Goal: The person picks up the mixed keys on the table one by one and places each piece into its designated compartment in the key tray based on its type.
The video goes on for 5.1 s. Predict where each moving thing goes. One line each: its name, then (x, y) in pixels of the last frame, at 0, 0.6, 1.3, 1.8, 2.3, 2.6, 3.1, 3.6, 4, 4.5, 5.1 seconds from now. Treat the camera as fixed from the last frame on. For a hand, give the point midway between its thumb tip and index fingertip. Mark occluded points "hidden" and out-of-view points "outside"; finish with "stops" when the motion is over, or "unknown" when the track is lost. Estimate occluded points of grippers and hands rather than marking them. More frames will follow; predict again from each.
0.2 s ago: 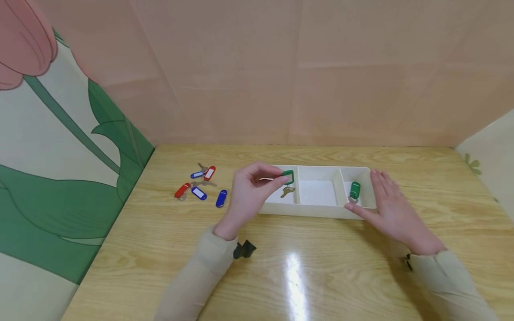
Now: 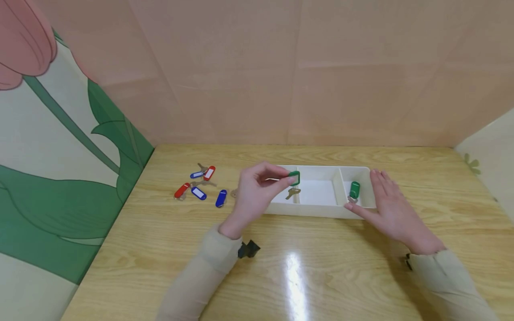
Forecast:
key with green tag: (294, 183) (308, 185) (326, 180) (335, 172) (339, 167) (347, 168) (358, 169) (363, 177) (355, 193) stops
left hand: (301, 178) (316, 179) (336, 172) (344, 164) (349, 158) (357, 157) (367, 159) (373, 166) (369, 156) (365, 155) (353, 157)

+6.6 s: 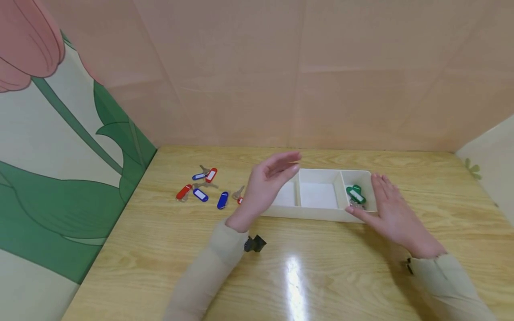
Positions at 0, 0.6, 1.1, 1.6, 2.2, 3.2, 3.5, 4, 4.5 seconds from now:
left hand: (308, 161) (288, 165) (280, 169) (272, 169) (263, 171) (259, 177) (259, 182) (261, 196) (259, 203)

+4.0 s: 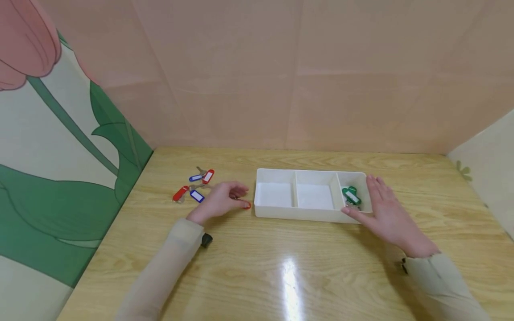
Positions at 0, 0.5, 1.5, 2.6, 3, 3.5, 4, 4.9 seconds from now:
key with red tag: (243, 203) (241, 206) (239, 206) (240, 202) (239, 200) (240, 198) (240, 196) (241, 191)
left hand: (258, 197) (256, 204) (251, 204) (252, 198) (251, 195) (251, 192) (249, 190) (250, 184)

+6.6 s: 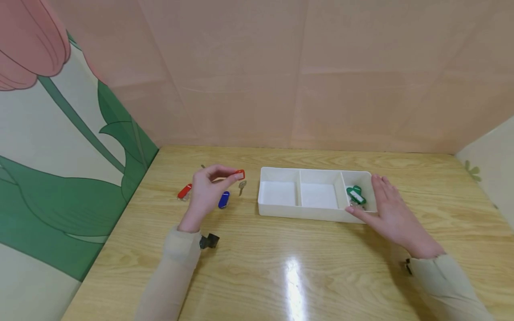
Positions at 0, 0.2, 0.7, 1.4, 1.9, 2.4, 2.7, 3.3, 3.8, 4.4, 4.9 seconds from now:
key with red tag: (240, 180) (242, 179) (247, 180) (256, 178) (264, 177) (279, 177) (285, 177) (298, 177) (305, 175) (312, 170) (314, 173)
left hand: (248, 175) (248, 173) (254, 173) (263, 170) (272, 170) (286, 170) (293, 169) (305, 168) (314, 168) (321, 162) (324, 164)

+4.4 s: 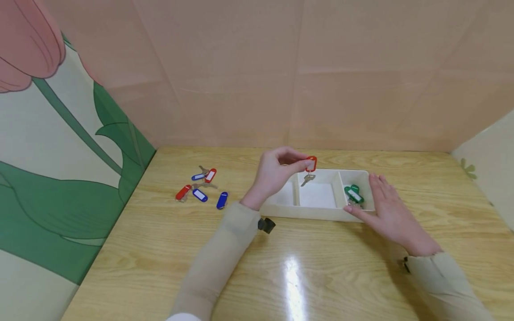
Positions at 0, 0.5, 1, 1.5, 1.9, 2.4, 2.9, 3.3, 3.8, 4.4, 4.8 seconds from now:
key with red tag: (310, 169) (312, 173) (312, 180) (312, 184) (306, 191) stops
left hand: (319, 161) (322, 163) (322, 171) (324, 176) (321, 165) (321, 165) (315, 166) (311, 166) (306, 166) (296, 167) (284, 166)

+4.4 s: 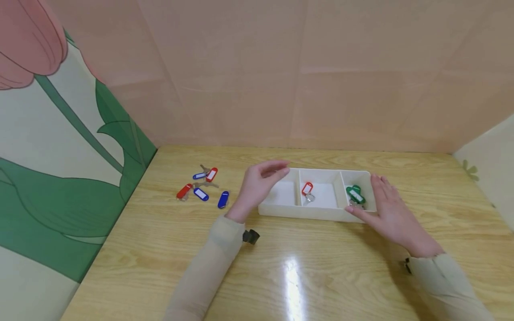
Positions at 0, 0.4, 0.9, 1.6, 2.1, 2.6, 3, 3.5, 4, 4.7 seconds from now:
left hand: (298, 167) (286, 166) (269, 165) (257, 167) (250, 172) (247, 176) (241, 176) (233, 174) (223, 172) (205, 168)

